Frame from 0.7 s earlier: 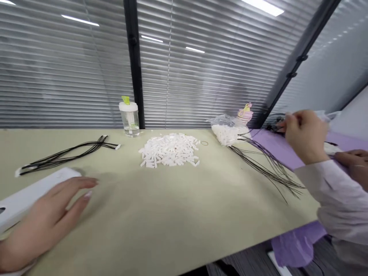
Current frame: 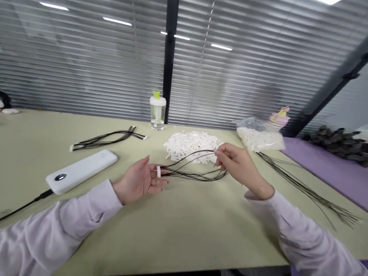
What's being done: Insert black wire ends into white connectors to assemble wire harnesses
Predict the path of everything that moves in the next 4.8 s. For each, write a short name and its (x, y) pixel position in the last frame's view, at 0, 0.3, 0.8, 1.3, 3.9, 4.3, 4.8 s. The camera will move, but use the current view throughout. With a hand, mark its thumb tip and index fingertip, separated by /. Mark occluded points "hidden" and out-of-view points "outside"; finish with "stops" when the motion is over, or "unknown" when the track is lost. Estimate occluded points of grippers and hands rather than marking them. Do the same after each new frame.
black wire bundle with white connector: (193, 169) (192, 173) (202, 194) (194, 190) (196, 188) (190, 193) (189, 196)
small white connector: hidden hidden hidden (173, 159) (166, 166) (172, 170) (174, 172)
left hand: (157, 159)/(167, 168) (165, 176)/(165, 174) (181, 179)/(178, 190) (175, 176)/(176, 183) (167, 166)/(167, 180) (173, 172)/(169, 183) (176, 174)/(171, 185)
right hand: (216, 153)/(217, 161) (212, 164)/(210, 162) (181, 161)/(181, 160) (174, 161)/(177, 159) unknown

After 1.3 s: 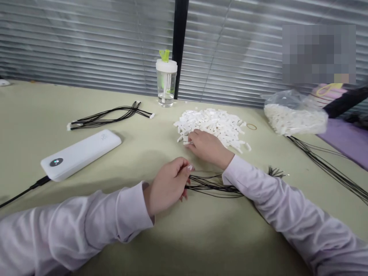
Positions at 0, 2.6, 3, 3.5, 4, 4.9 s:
black wire bundle with white connector: (216, 186) (220, 186) (211, 191) (211, 195) (208, 195) (240, 180)
small white connector: (186, 143) (180, 155) (187, 160) (190, 162) stops
left hand: (191, 166)/(191, 175) (182, 156)/(181, 171) (189, 164)/(184, 176) (194, 166)/(186, 179) (194, 166)/(187, 180) (195, 165)/(184, 177)

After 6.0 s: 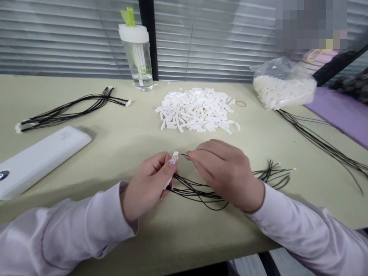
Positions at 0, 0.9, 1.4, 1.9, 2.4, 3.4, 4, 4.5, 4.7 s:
black wire bundle with white connector: (207, 195) (211, 203) (215, 192) (197, 188) (194, 188) (215, 185) (209, 186) stops
left hand: (178, 157)/(173, 175) (182, 159)/(175, 178) (175, 150)/(172, 169) (174, 151)/(173, 169) (176, 153)/(172, 170) stops
right hand: (195, 159)/(190, 162) (190, 166)/(189, 166) (220, 132)/(226, 107) (189, 176)/(190, 184) (190, 174)/(196, 181) (322, 83)/(312, 59) (204, 154)/(207, 163) (205, 155)/(211, 167) (205, 155)/(212, 167)

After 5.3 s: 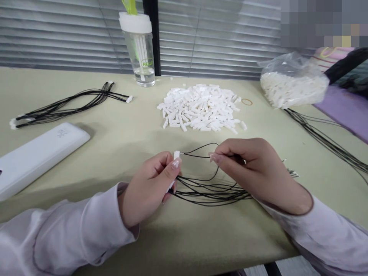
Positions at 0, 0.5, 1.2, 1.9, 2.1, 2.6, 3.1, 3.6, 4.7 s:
black wire bundle with white connector: (216, 191) (216, 196) (217, 205) (215, 206) (216, 207) (218, 211) (219, 207) (217, 189) (228, 199)
small white connector: (177, 155) (181, 160) (185, 166) (184, 166) (185, 167) (187, 172) (183, 162) (172, 149) (179, 155)
left hand: (182, 158)/(173, 176) (185, 166)/(175, 181) (192, 171)/(182, 190) (191, 171)/(180, 189) (192, 173)/(180, 190) (193, 177)/(181, 195) (188, 166)/(178, 183) (176, 153)/(174, 170) (184, 160)/(178, 176)
right hand: (215, 159)/(219, 169) (209, 163)/(208, 166) (212, 166)/(208, 173) (211, 167)/(209, 173) (210, 167)/(208, 173) (208, 169)/(202, 173) (216, 148)/(211, 136) (230, 168)/(242, 175) (263, 125)/(255, 109)

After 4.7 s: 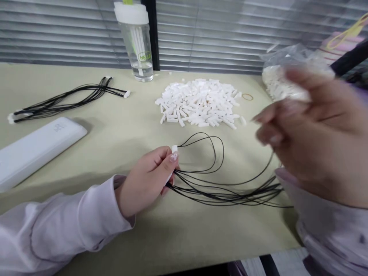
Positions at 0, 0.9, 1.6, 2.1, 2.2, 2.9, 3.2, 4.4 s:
black wire bundle with white connector: (221, 192) (213, 195) (211, 195) (200, 185) (199, 184) (208, 182) (212, 174) (215, 178)
small white connector: (175, 150) (174, 151) (173, 150) (169, 146) (168, 145) (168, 145) (172, 148) (175, 151)
left hand: (179, 154)/(173, 170) (178, 154)/(175, 172) (178, 152)/(174, 171) (175, 146)/(172, 167) (175, 146)/(172, 166) (174, 148)/(172, 168) (177, 149)/(172, 169) (179, 156)/(174, 173)
right hand: (259, 117)/(251, 100) (211, 156)/(207, 158) (204, 158)/(204, 156) (200, 176)/(204, 182) (202, 178)/(203, 180) (225, 158)/(227, 164) (275, 115)/(274, 80) unknown

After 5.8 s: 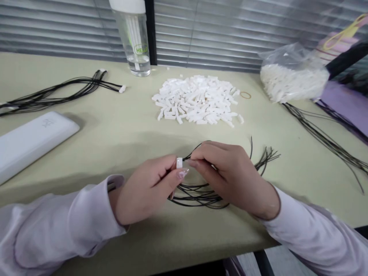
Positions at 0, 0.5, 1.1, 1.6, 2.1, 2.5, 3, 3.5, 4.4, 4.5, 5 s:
black wire bundle with white connector: (207, 193) (204, 169) (204, 166) (211, 161) (205, 164) (205, 176) (204, 176) (203, 175) (200, 175) (200, 174) (195, 169)
small white connector: (179, 163) (160, 139) (159, 138) (156, 136) (159, 137) (170, 148) (170, 149) (169, 149) (169, 146) (168, 146) (166, 144)
left hand: (185, 168)/(173, 185) (169, 142)/(167, 160) (166, 140)/(165, 159) (164, 138)/(163, 155) (166, 140)/(166, 158) (175, 152)/(170, 169) (172, 153)/(171, 170) (172, 153)/(170, 171) (175, 149)/(171, 169) (175, 149)/(171, 168) (172, 145)/(169, 165)
right hand: (196, 161)/(194, 166) (228, 169)/(242, 178) (224, 161)/(230, 161) (255, 138)/(259, 143) (273, 131)/(273, 103) (210, 153)/(211, 157) (216, 156)/(220, 164) (214, 162)/(213, 167) (206, 166)/(211, 168) (204, 170)/(211, 174) (205, 168)/(209, 175)

